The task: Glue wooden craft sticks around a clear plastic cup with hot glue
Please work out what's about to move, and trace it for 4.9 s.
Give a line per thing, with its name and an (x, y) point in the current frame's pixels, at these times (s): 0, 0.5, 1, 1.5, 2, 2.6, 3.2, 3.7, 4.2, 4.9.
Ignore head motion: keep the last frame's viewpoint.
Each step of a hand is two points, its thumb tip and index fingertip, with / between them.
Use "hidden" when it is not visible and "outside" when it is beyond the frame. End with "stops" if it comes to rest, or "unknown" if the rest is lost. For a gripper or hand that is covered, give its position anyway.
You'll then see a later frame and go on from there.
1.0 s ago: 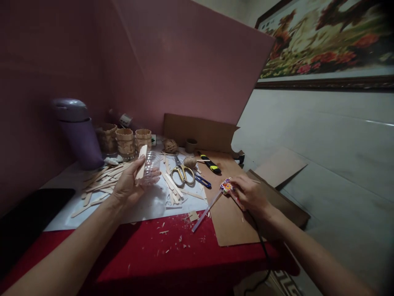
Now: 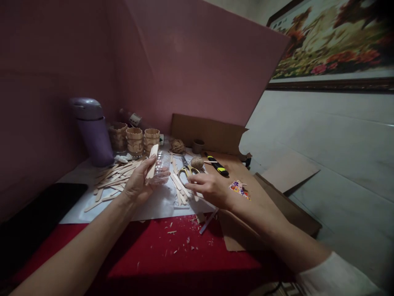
clear plastic cup with craft sticks attached: (158, 166) (166, 170) (174, 178) stops
floral hot glue gun: (239, 190) (239, 190) (244, 191) (228, 190) (205, 196) (204, 196) stops
left hand: (156, 159)/(161, 160) (166, 164)/(169, 164) (177, 170)/(179, 173) (174, 169)/(181, 172) (179, 170)/(186, 174) (179, 170)/(186, 171) stops
right hand: (193, 186)/(186, 189) (244, 195)/(249, 191) (245, 194)/(241, 193) (218, 204)/(220, 223) (197, 212)/(214, 226) (196, 209)/(209, 225) (194, 207)/(213, 222) (192, 209)/(210, 222) stops

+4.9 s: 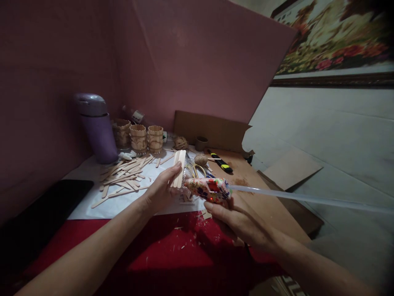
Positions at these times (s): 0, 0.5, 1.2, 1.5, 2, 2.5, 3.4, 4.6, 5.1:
clear plastic cup with craft sticks attached: (182, 173) (183, 175) (185, 175) (186, 176) (187, 176) stops
floral hot glue gun: (211, 190) (211, 190) (213, 189) (215, 188) (216, 185) (216, 184) (219, 182) stops
left hand: (185, 165)/(190, 165) (187, 166)/(193, 168) (188, 166)/(196, 171) (189, 168)/(195, 170) (190, 168)/(194, 166) (192, 167)/(197, 172) stops
right hand: (202, 203)/(217, 217) (203, 202)/(221, 217) (204, 199)/(220, 215) (204, 198)/(217, 215) (206, 194)/(222, 220) (208, 193)/(215, 214) (209, 190)/(215, 209) (210, 188)/(214, 206) (210, 189)/(214, 205)

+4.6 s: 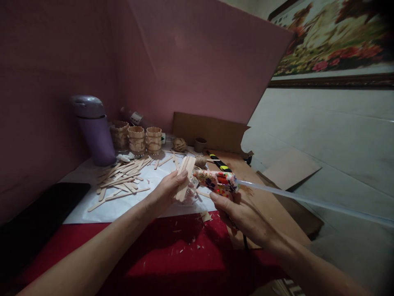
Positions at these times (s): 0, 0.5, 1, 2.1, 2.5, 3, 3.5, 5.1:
right hand: (208, 191)/(212, 209) (208, 192)/(213, 208) (208, 191)/(214, 210) (210, 188)/(217, 210) (211, 186)/(222, 208) (213, 185)/(219, 204) (212, 184)/(217, 203) (212, 187)/(223, 208)

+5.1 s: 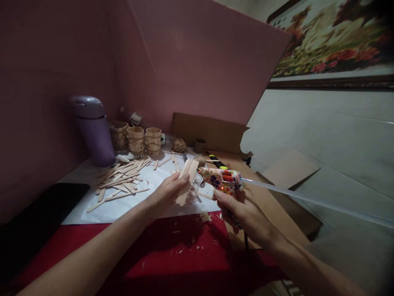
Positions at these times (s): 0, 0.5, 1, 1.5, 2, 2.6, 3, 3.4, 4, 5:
right hand: (212, 188)/(222, 209) (212, 188)/(221, 205) (210, 186)/(221, 209) (210, 187)/(225, 210) (211, 187)/(222, 209) (211, 186)/(222, 207) (212, 188)/(218, 206) (211, 189)/(217, 207) (211, 187)/(216, 201) (210, 188)/(219, 207)

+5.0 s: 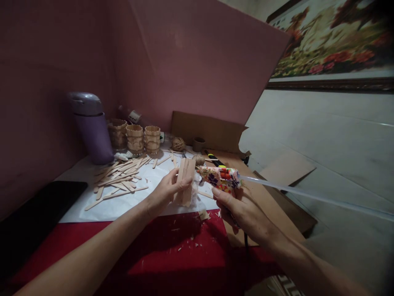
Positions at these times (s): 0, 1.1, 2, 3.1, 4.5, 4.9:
clear plastic cup with craft sticks attached: (187, 183) (186, 182) (184, 178) (172, 164) (172, 167) (179, 174)
floral hot glue gun: (221, 178) (222, 180) (220, 196) hidden (245, 194) (245, 194)
left hand: (193, 177)/(192, 172) (193, 176)/(191, 173) (189, 170)/(186, 172) (172, 157)/(176, 161) (176, 160)/(177, 161) (185, 166)/(186, 173)
right hand: (210, 186)/(218, 205) (211, 188)/(215, 205) (208, 205)/(213, 229) unknown

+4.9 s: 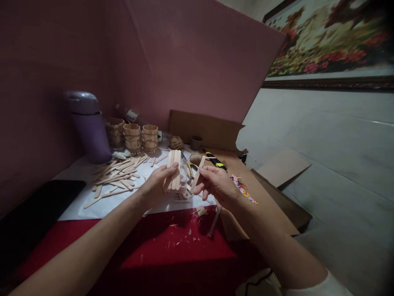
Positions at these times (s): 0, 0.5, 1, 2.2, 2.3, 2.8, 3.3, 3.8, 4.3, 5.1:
clear plastic cup with craft sticks attached: (176, 171) (176, 171) (164, 162) (159, 161) (160, 161) (175, 169) (175, 169) (176, 170) (176, 171) (172, 167)
wooden craft stick: hidden hidden hidden (181, 182) (191, 180) (187, 165) (183, 168) (182, 169) (182, 172) (177, 167)
left hand: (182, 163)/(183, 170) (181, 163)/(180, 168) (171, 156)/(168, 160) (164, 152)/(163, 156) (164, 154)/(165, 156) (177, 160)/(185, 163) (178, 161)/(186, 164) (180, 161)/(186, 166) (183, 167)/(185, 166) (181, 166)/(179, 163)
right hand: (195, 169)/(200, 177) (193, 176)/(195, 176) (182, 179)/(179, 180) (181, 173)/(179, 176) (185, 167)/(184, 170) (190, 150)/(193, 141) (184, 152)/(186, 147) (183, 154)/(184, 148) (183, 155)/(183, 149) (188, 156)/(184, 153)

